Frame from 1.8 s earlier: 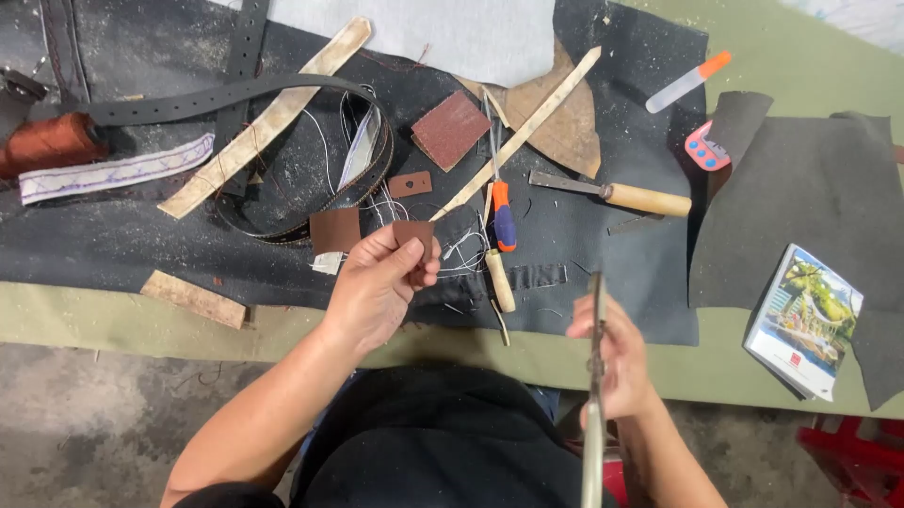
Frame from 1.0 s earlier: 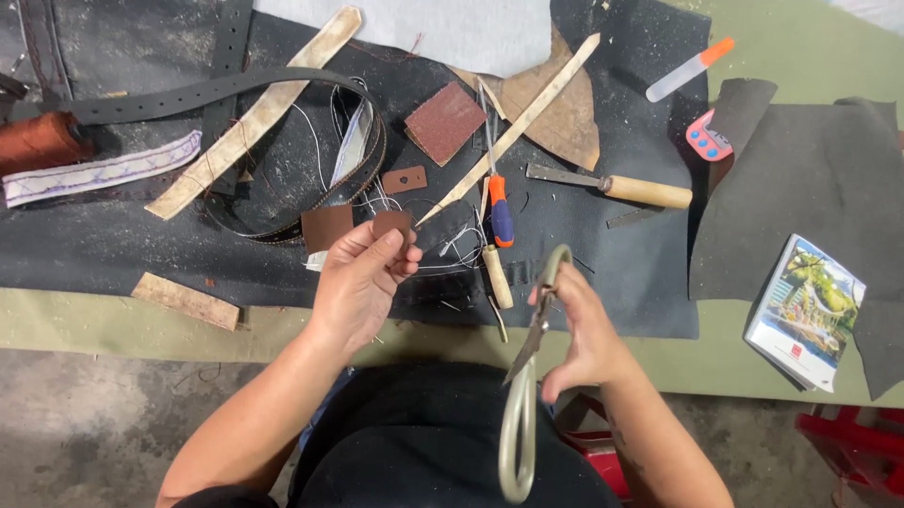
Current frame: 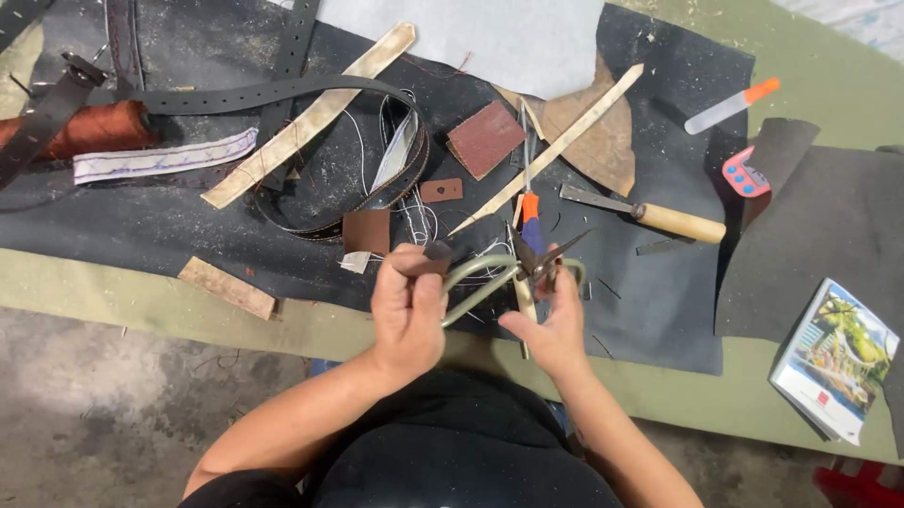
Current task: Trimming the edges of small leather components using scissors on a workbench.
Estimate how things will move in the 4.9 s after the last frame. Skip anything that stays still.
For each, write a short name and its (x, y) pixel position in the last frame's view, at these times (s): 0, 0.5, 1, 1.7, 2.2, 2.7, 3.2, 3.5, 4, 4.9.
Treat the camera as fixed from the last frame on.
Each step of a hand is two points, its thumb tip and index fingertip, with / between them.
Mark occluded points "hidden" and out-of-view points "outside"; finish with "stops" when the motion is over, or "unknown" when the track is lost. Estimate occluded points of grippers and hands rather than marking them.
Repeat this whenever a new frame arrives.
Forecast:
small brown leather patch with trimmed corners: (435, 257) (509, 306) (461, 224) (496, 244) (497, 242) (502, 249) (513, 266) (519, 274) (510, 255) (525, 265)
large metal scissors with loop handles: (534, 270) (555, 266) (556, 344) (527, 357) (528, 355) (528, 353) (527, 354) (526, 360) (530, 354) (531, 354)
left hand: (429, 270)/(438, 274) (504, 319)/(507, 321) (455, 237)/(447, 253) (478, 247)/(482, 276) (479, 245)/(483, 271) (488, 257)/(488, 274) (502, 274)/(504, 266) (508, 288)/(508, 271) (498, 262)/(495, 284) (518, 271)/(498, 306)
right hand: (495, 321)/(536, 272) (519, 295)/(536, 254) (578, 399)/(523, 363) (545, 398)/(519, 402) (548, 393)/(520, 400) (542, 389)/(516, 397) (550, 388)/(507, 393) (570, 425)/(502, 394) (559, 400)/(514, 386) (509, 369)/(536, 387)

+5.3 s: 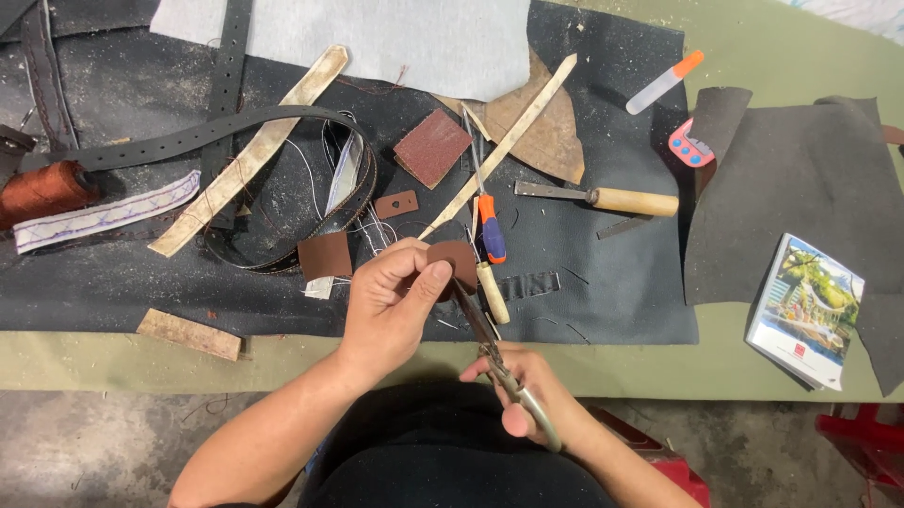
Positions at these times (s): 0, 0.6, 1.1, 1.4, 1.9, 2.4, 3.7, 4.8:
small brown leather patch with trimmed corners: (452, 264) (468, 283) (459, 271) (460, 278) (472, 271) (466, 256) (464, 269) hidden
large metal scissors with loop handles: (492, 353) (496, 364) (495, 359) (499, 367) (501, 350) (496, 348) (492, 356) (497, 295)
left hand: (445, 265)/(432, 299) (462, 282)/(437, 306) (448, 279)/(459, 285) (453, 287)/(467, 273) (467, 274)/(470, 271) (457, 271)/(461, 268) (461, 268)/(464, 281) (543, 389)/(489, 276)
right hand: (525, 420)/(463, 383) (510, 403)/(514, 407) (557, 423)/(454, 390) (567, 418)/(453, 406) (540, 424)/(467, 377) (543, 405)/(471, 393) (524, 422)/(469, 396) (476, 309)/(508, 332)

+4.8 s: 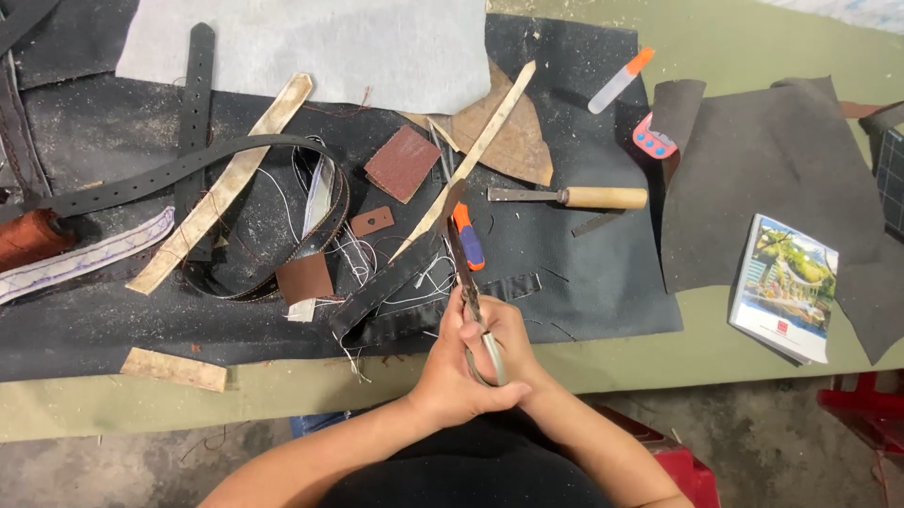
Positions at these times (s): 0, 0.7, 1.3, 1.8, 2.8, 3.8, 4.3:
small brown leather patch with trimmed corners: hidden (402, 241) (413, 241) (418, 254) (427, 264) (442, 264) (440, 264)
large metal scissors with loop handles: (472, 303) (456, 329) (450, 334) (458, 341) (471, 345) (480, 349) (473, 356)
left hand: (524, 391)/(463, 285) (402, 248)/(414, 236) (411, 256)/(432, 240) (414, 265)/(433, 270) (418, 255)/(452, 269) (431, 274)/(460, 273) (427, 282)/(421, 295)
right hand: (452, 319)/(485, 338) (452, 380)/(437, 332) (499, 378)/(441, 383) (509, 403)/(457, 383) (502, 412)/(485, 383) (501, 392)/(498, 388) (489, 382)/(444, 386)

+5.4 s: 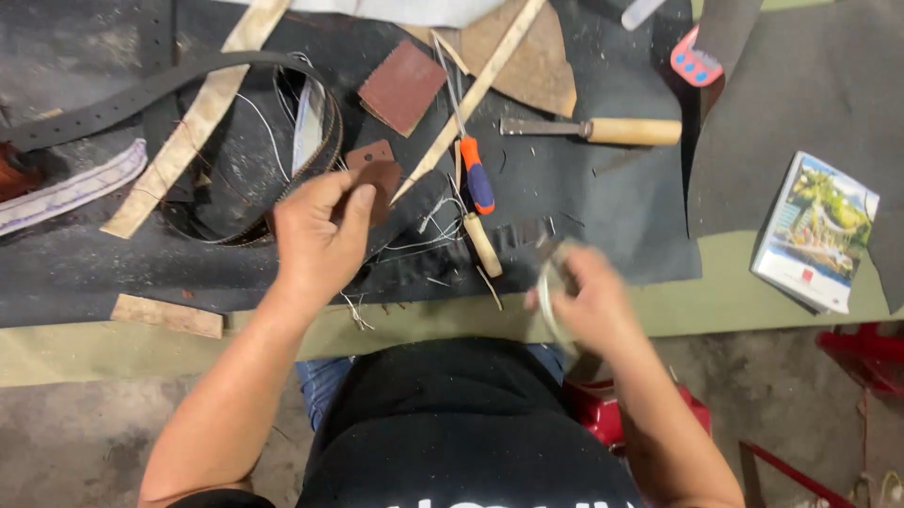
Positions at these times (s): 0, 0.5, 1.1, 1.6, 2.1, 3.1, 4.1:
small brown leather patch with trimmed corners: (374, 188) (395, 223) (405, 221) (407, 221) (413, 230) (409, 230) (408, 236)
large metal scissors with loop handles: (552, 261) (577, 197) stops
thin marking pen refill: (490, 288) (490, 288) (488, 273) (477, 276) (422, 226) (418, 227) (414, 229)
left hand: (366, 186)/(369, 188) (388, 223)/(397, 230) (394, 232)/(398, 223) (397, 235)/(403, 226) (406, 237)/(411, 228) (398, 228)/(408, 226) (400, 229)/(410, 228)
right hand: (531, 296)/(548, 271) (567, 225)/(584, 219) (495, 280)/(492, 271) (485, 274)/(479, 274) (427, 223)/(425, 226) (425, 220)/(420, 228) (421, 225)/(418, 232)

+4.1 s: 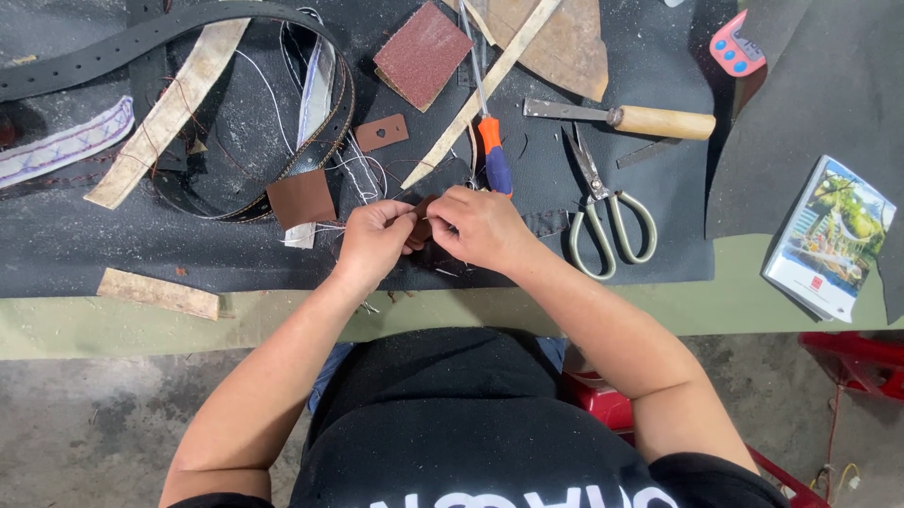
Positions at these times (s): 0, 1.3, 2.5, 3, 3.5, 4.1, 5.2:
small brown leather patch with trimmed corners: (421, 222) (420, 224) (422, 211) (423, 217) (451, 246) (461, 272) (517, 315)
thin marking pen refill: (431, 217) hidden hidden hidden (470, 250) hidden hidden
left hand: (413, 214)/(424, 213) (410, 215)/(423, 216) (429, 227)/(424, 209) (416, 222)/(423, 218) (441, 253)/(451, 250) (446, 281)/(466, 266) (499, 343)/(502, 341)
right hand: (438, 213)/(435, 220) (428, 218)/(430, 224) (424, 212)/(426, 210) (435, 220)/(430, 222) (467, 250)/(466, 253) (481, 265)/(475, 273) (505, 317)/(495, 302)

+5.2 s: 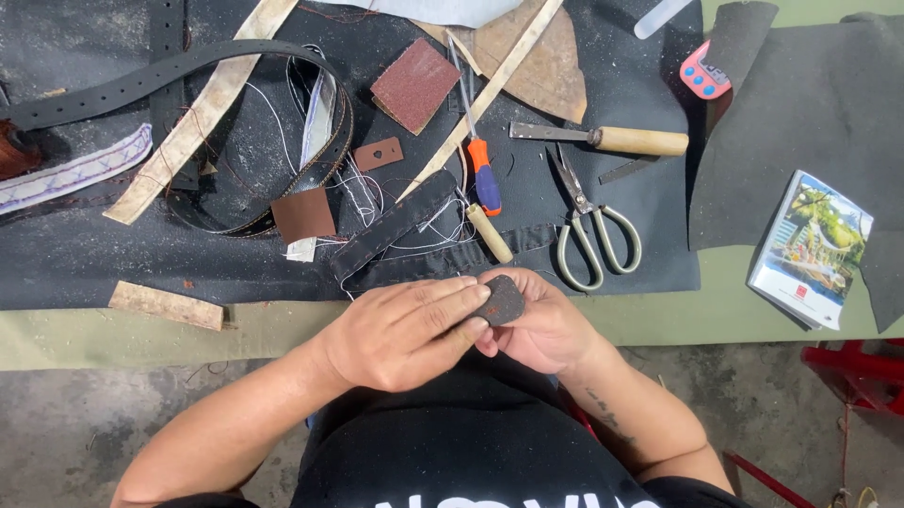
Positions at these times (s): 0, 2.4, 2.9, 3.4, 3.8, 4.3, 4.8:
small brown leather patch with trimmed corners: (497, 301) (183, 198) (200, 197) (247, 208) (280, 221) (286, 223) (280, 232)
screwdriver with orange and blue handle: (477, 152) (477, 152) (477, 152) (477, 152) (470, 148) (499, 166) (494, 190)
left hand: (481, 326)/(485, 325) (201, 218)/(175, 214) (215, 212)/(210, 220) (253, 222)/(254, 225) (282, 230)/(284, 224) (278, 231)/(286, 225) (276, 238)/(285, 231)

